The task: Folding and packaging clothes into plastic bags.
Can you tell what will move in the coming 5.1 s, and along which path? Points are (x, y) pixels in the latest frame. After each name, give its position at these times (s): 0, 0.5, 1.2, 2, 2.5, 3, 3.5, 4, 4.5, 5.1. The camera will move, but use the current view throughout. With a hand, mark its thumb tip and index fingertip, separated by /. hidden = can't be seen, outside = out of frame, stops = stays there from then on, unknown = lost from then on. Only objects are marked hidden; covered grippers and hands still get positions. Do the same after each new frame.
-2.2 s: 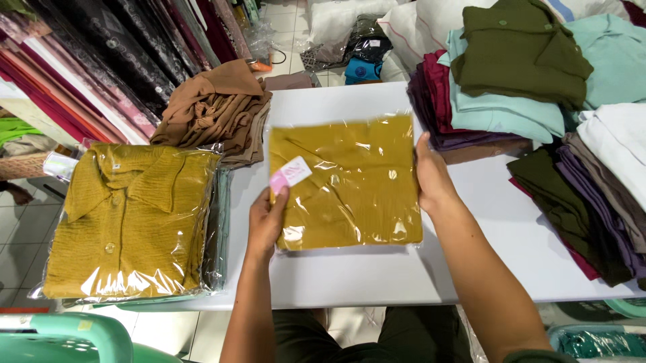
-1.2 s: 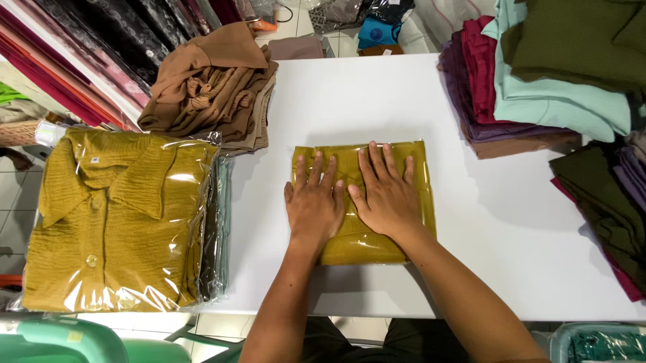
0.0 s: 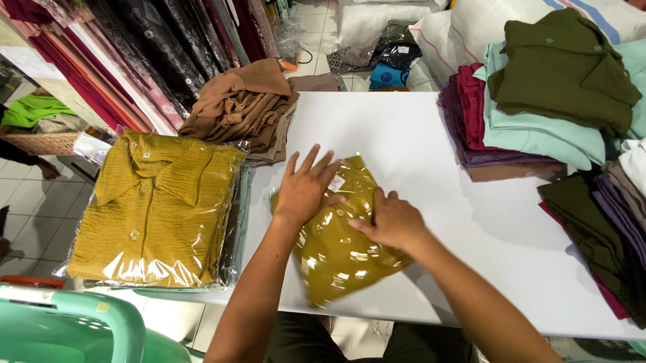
bagged mustard shirt with pink tag: (341, 230) (299, 220) (307, 222) (307, 222) (307, 222) (307, 222) (307, 222) (307, 222) (325, 241) (312, 220)
stack of folded brown clothes: (242, 111) (242, 111) (247, 107) (250, 115) (255, 120) (287, 120) (360, 121) (403, 118) stops
left hand: (345, 201)/(338, 165) (296, 207)/(282, 188) (221, 83)/(221, 95) (259, 102)/(229, 88) (240, 90)/(211, 92) (296, 84)/(270, 104) (361, 89)/(323, 104) (388, 99)/(354, 103) (318, 218)/(291, 190) (191, 333)/(190, 324)
right hand: (347, 222)/(377, 192) (315, 213)/(335, 184) (305, 129)/(308, 126) (249, 64)/(287, 97) (244, 91)/(284, 102) (298, 90)/(333, 102) (376, 93)/(398, 103) (422, 91)/(450, 88) (328, 197)/(348, 176) (299, 178)/(296, 157)

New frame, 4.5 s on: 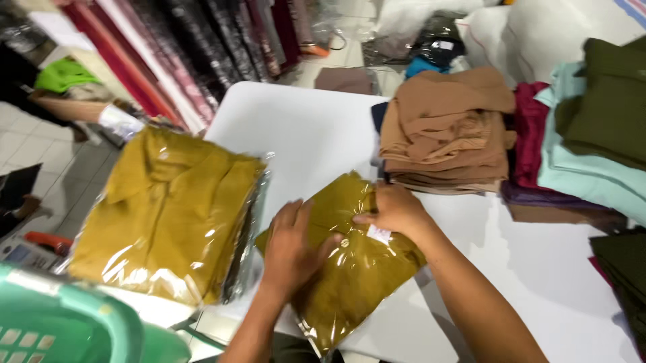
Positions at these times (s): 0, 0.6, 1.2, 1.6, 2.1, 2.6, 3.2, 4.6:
bagged mustard shirt with pink tag: (339, 257) (328, 232) (329, 242) (329, 242) (329, 242) (334, 232) (238, 260) (232, 220)
stack of bagged shirts with mustard top: (170, 217) (170, 217) (188, 214) (224, 155) (257, 103) (267, 96) stops
left hand: (336, 239)/(310, 204) (192, 336)/(192, 324) (150, 267)/(134, 274) (184, 181)/(166, 200) (240, 132)/(214, 156) (268, 246)/(239, 227) (246, 318)/(182, 291) (407, 296)/(410, 254)
right hand: (349, 217)/(374, 195) (321, 191)/(320, 165) (224, 163)/(235, 163) (266, 110)/(274, 115) (293, 61)/(315, 75) (327, 174)/(351, 153) (237, 219)/(265, 193) (468, 259)/(468, 244)

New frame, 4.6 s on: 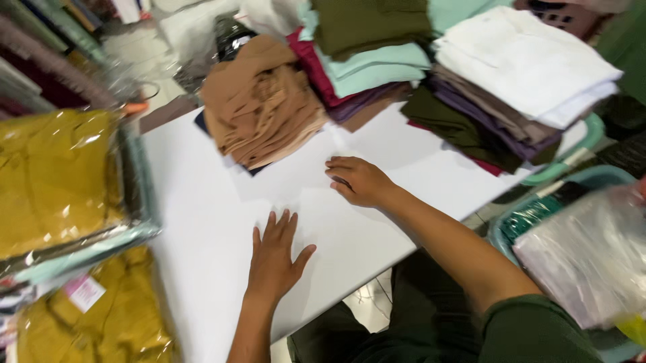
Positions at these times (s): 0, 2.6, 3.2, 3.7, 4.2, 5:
clear plastic bag: hidden (549, 275) (524, 274) (506, 244) (325, 242) (295, 243)
right hand: (331, 185)/(325, 175) (555, 271)/(559, 274) (537, 296)/(532, 287) (495, 243)/(487, 192) (305, 170)/(305, 165) (283, 189)/(283, 175)

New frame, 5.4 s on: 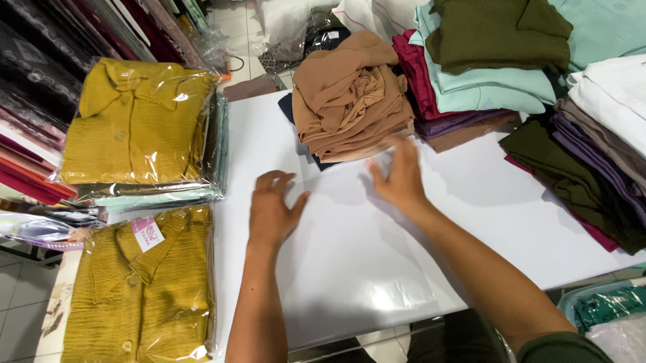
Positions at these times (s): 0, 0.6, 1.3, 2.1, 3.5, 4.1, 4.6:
stack of folded brown clothes: (351, 96) (351, 99) (314, 105) (314, 115) (314, 98) stops
clear plastic bag: (353, 247) (352, 253) (346, 256) (351, 247) (347, 259) (339, 250) (331, 229)
left hand: (303, 195)/(292, 175) (316, 197)/(305, 188) (313, 195)/(304, 187) (312, 195)/(303, 188) (315, 197)/(304, 188) (333, 222)/(310, 203) (343, 197)/(333, 180)
right hand: (371, 165)/(384, 145) (370, 121)/(400, 121) (330, 161)/(348, 153) (355, 141)/(321, 111) (315, 150)/(291, 85) (416, 171)/(420, 167) outside

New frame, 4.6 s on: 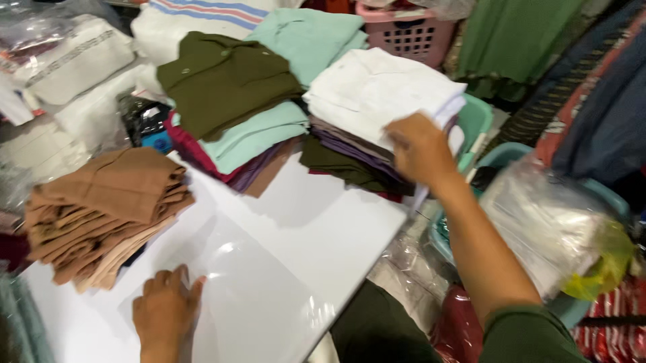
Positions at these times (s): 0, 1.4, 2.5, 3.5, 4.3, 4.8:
clear plastic bag: (237, 297) (214, 267) stops
folded white shirt set: (384, 93) (384, 90) (383, 128) (291, 252) (275, 253) (285, 245)
left hand: (201, 282)/(183, 273) (378, 123)/(390, 133) (365, 137)/(373, 143) (233, 268)/(240, 272) (242, 272)/(216, 268) (258, 247)/(247, 242)
right hand: (387, 137)/(381, 132) (418, 127)/(397, 110) (457, 115)/(459, 116) (324, 234)/(337, 221) (294, 233)/(309, 210) (292, 219)/(306, 198)

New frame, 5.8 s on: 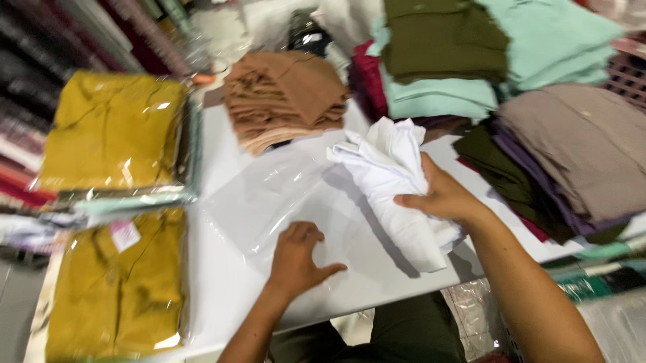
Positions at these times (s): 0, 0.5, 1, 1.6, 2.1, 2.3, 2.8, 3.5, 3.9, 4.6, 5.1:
clear plastic bag: (283, 212) (274, 210) (274, 200) (289, 193) (289, 188) (286, 184) (291, 163) (302, 163) (303, 170) (336, 191) (332, 180)
folded white shirt set: (399, 192) (348, 200) (383, 195) (384, 223) (384, 222) (378, 212) (355, 204) (343, 193) (335, 199) (338, 200) (337, 186)
left hand: (342, 270)/(323, 243) (312, 258)/(310, 257) (317, 219)/(318, 210) (322, 241)/(321, 206) (293, 213)/(306, 181) (295, 217)/(313, 179) (309, 222)/(338, 177) (304, 177)/(276, 173) (299, 181)/(284, 186) (322, 204)/(294, 202) (311, 204)/(269, 190)
right hand: (392, 198)/(400, 157) (353, 209)/(343, 167) (393, 211)/(382, 162) (399, 233)/(363, 218) (393, 229)/(352, 221) (381, 216)/(358, 186) (355, 212)/(343, 184) (345, 205)/(350, 172) (335, 207)/(345, 174) (329, 205)/(339, 178) (326, 181)/(356, 140)

